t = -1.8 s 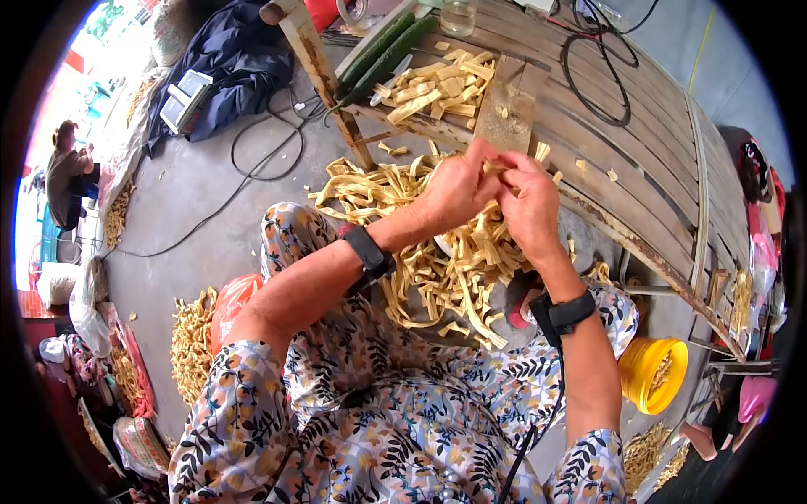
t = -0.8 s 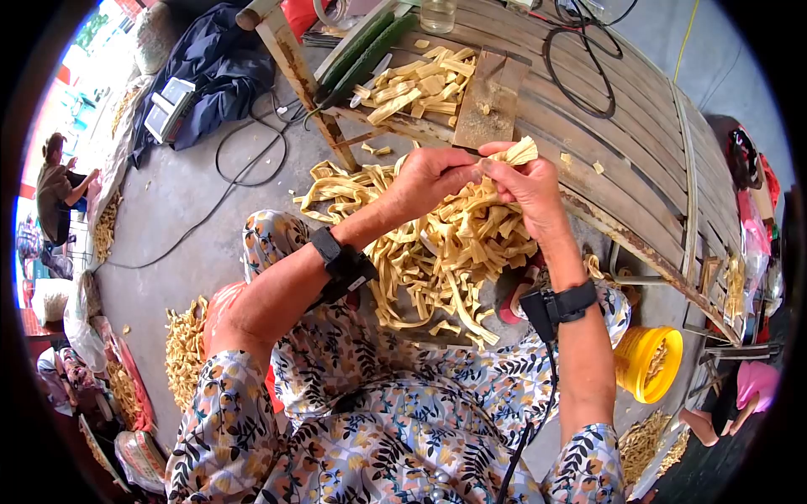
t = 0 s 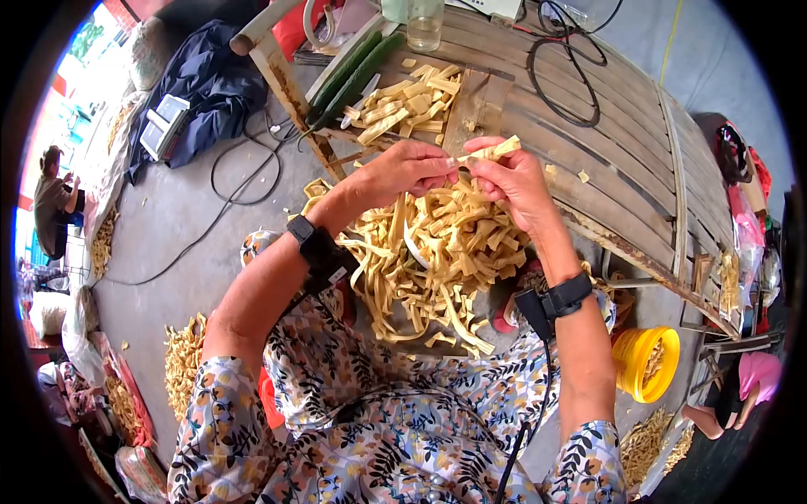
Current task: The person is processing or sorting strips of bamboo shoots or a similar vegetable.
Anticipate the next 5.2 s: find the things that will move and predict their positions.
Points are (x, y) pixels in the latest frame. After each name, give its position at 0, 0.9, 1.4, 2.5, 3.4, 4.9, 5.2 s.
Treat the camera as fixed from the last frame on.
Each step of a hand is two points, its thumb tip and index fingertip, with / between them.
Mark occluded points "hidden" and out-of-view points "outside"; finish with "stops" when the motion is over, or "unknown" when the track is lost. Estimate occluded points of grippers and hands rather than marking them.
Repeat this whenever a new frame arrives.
long pale yellow strip: (485, 152) (488, 98) (489, 97) (498, 173) (485, 163) (494, 149) (488, 156)
left hand: (454, 162)/(452, 183) (463, 96)/(461, 107) (465, 96)/(464, 104) (490, 178)/(495, 171) (481, 165)/(492, 199) (473, 150)/(478, 160) (464, 160)/(474, 171)
right hand: (478, 157)/(472, 153) (510, 96)/(507, 99) (510, 96)/(507, 101) (493, 153)/(492, 170) (468, 169)/(464, 146) (520, 139)/(519, 133) (520, 141)/(518, 134)

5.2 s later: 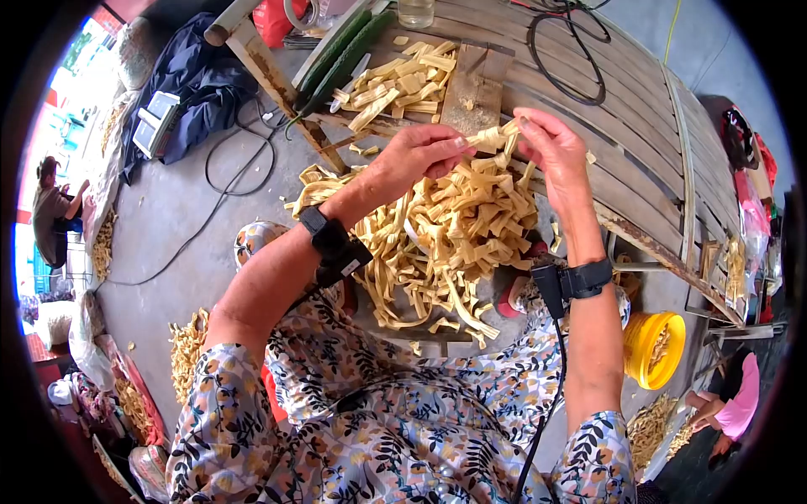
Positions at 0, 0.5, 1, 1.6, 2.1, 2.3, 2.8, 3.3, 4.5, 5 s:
long pale yellow strip: (489, 137) (495, 134) (501, 134) (489, 78) (484, 71) (482, 71) (475, 79) (498, 127) (488, 146) (487, 135)
knotted pale yellow strip piece: hidden hidden hidden (534, 85) (526, 84) (524, 83) (511, 126) hidden hidden hidden
left hand: (463, 142)/(474, 153) (463, 139)/(472, 155) (467, 141)/(474, 159) (452, 79)/(454, 87) (450, 72)/(450, 82) (447, 71)/(448, 80) (453, 86)/(458, 98) (474, 131)/(482, 143) (489, 151)/(498, 165) (482, 141)/(472, 146)
right hand: (523, 121)/(521, 113) (497, 132)/(494, 128) (537, 116)/(529, 127) (526, 78)/(523, 78) (515, 74)/(514, 75) (514, 74)/(513, 75) (518, 102)/(516, 114) (531, 122)/(524, 112) (474, 146)/(471, 125) (484, 151)/(482, 145)

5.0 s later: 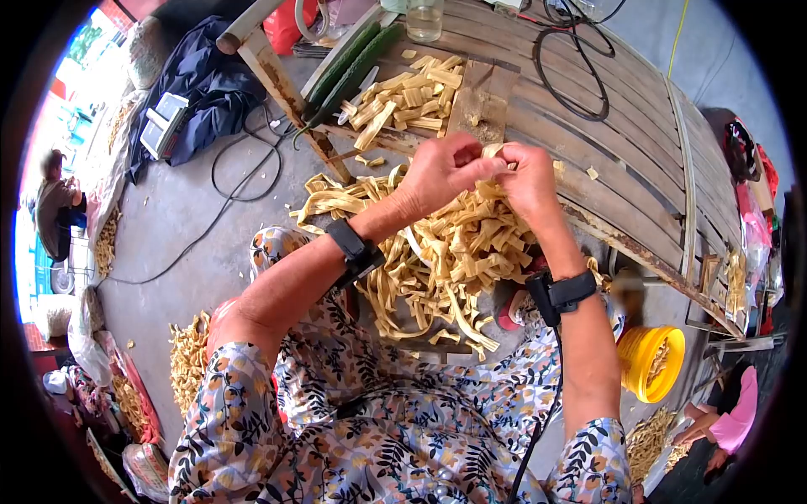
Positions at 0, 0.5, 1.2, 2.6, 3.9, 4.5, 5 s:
long pale yellow strip: (492, 152) (478, 161) (501, 154) (490, 90) (489, 167) (491, 173) (496, 155)
left hand: (487, 158)/(477, 162) (477, 146)/(481, 155) (473, 164)/(475, 184) (460, 88)/(457, 92) (460, 167)/(463, 156) (468, 153)/(463, 173) (486, 155)/(493, 160)
right hand: (488, 168)/(486, 162) (485, 160)/(489, 154) (534, 137)/(532, 141) (515, 88)/(512, 93) (512, 159)/(509, 159) (464, 188)/(447, 166) (496, 164)/(501, 138)

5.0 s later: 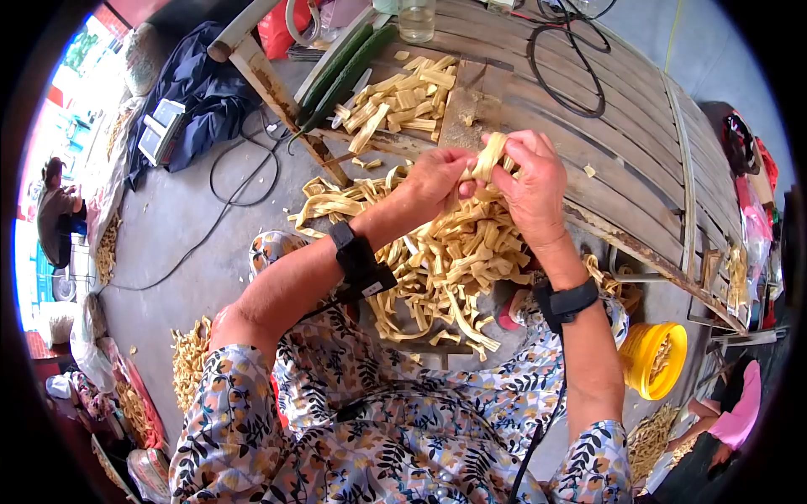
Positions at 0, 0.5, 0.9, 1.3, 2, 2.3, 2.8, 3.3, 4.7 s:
long pale yellow strip: (489, 155) (479, 157) (503, 150) (497, 152) (491, 120) (485, 91) (480, 94) (484, 139) (480, 185)
left hand: (479, 156)/(487, 161) (474, 157)/(469, 161) (477, 159)/(485, 173) (467, 162)/(472, 177) (456, 124)/(456, 142) (453, 89)/(446, 98) (451, 94)/(448, 100) (462, 145)/(464, 145) (471, 187)/(493, 205)
right hand: (490, 164)/(494, 138) (477, 163)/(479, 163) (528, 136)/(525, 139) (485, 155)/(485, 151) (536, 104)/(525, 121) (533, 91)/(522, 107) (519, 98)/(511, 114) (515, 139)/(516, 141) (465, 198)/(460, 173)

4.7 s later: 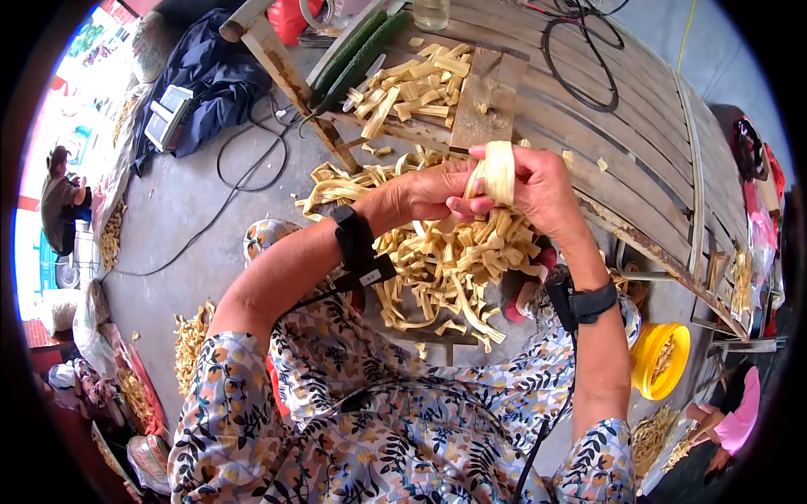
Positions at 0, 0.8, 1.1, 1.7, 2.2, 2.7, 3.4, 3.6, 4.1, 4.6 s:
long pale yellow strip: (497, 171) (488, 151) (495, 148) (513, 145) (497, 95) (491, 83) (501, 184) (486, 198) (494, 174) (490, 159)
left hand: (487, 173)/(509, 193) (484, 157)/(483, 139) (489, 138)/(494, 138) (481, 155)/(486, 174) (466, 98)/(462, 108) (468, 82)/(463, 85) (481, 190)/(486, 176) (457, 169)/(466, 165) (495, 177)/(509, 196) (489, 153)/(481, 156)
right hand: (481, 184)/(476, 159) (492, 163)/(493, 156) (511, 147)/(510, 144) (504, 151)/(500, 143) (525, 91)/(527, 102) (513, 87)/(512, 94) (503, 171)/(501, 179) (484, 212)/(479, 215) (482, 181)/(476, 160) (486, 168)/(489, 164)

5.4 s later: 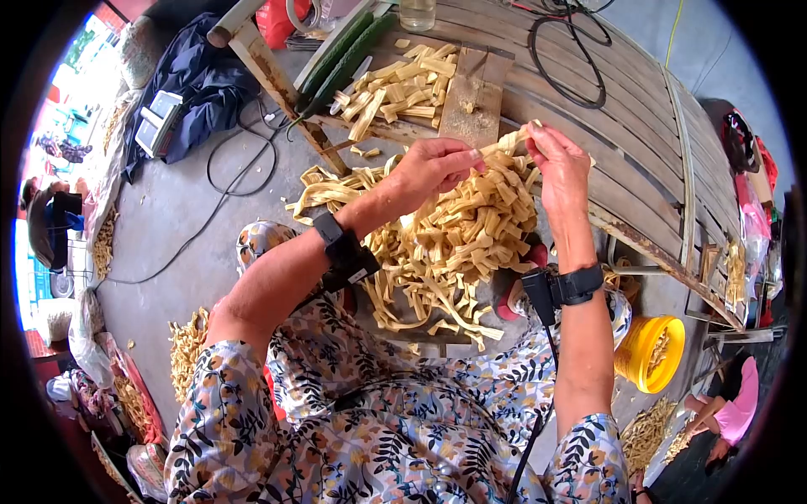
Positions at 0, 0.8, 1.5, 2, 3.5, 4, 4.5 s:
long pale yellow strip: (504, 144) (481, 110) (478, 80) (500, 147) (482, 169) (483, 155) (502, 137)
left hand: (477, 151)/(481, 169) (450, 111)/(447, 123) (458, 79)/(455, 84) (487, 150)/(487, 149) (493, 173)/(501, 193) (476, 157)/(464, 159) (479, 143)/(483, 150)
right hand: (534, 125)/(533, 120) (510, 102)/(509, 104) (504, 82)/(507, 85) (535, 136)/(532, 137) (472, 182)/(464, 160) (468, 166)/(469, 162) (519, 131)/(520, 122)

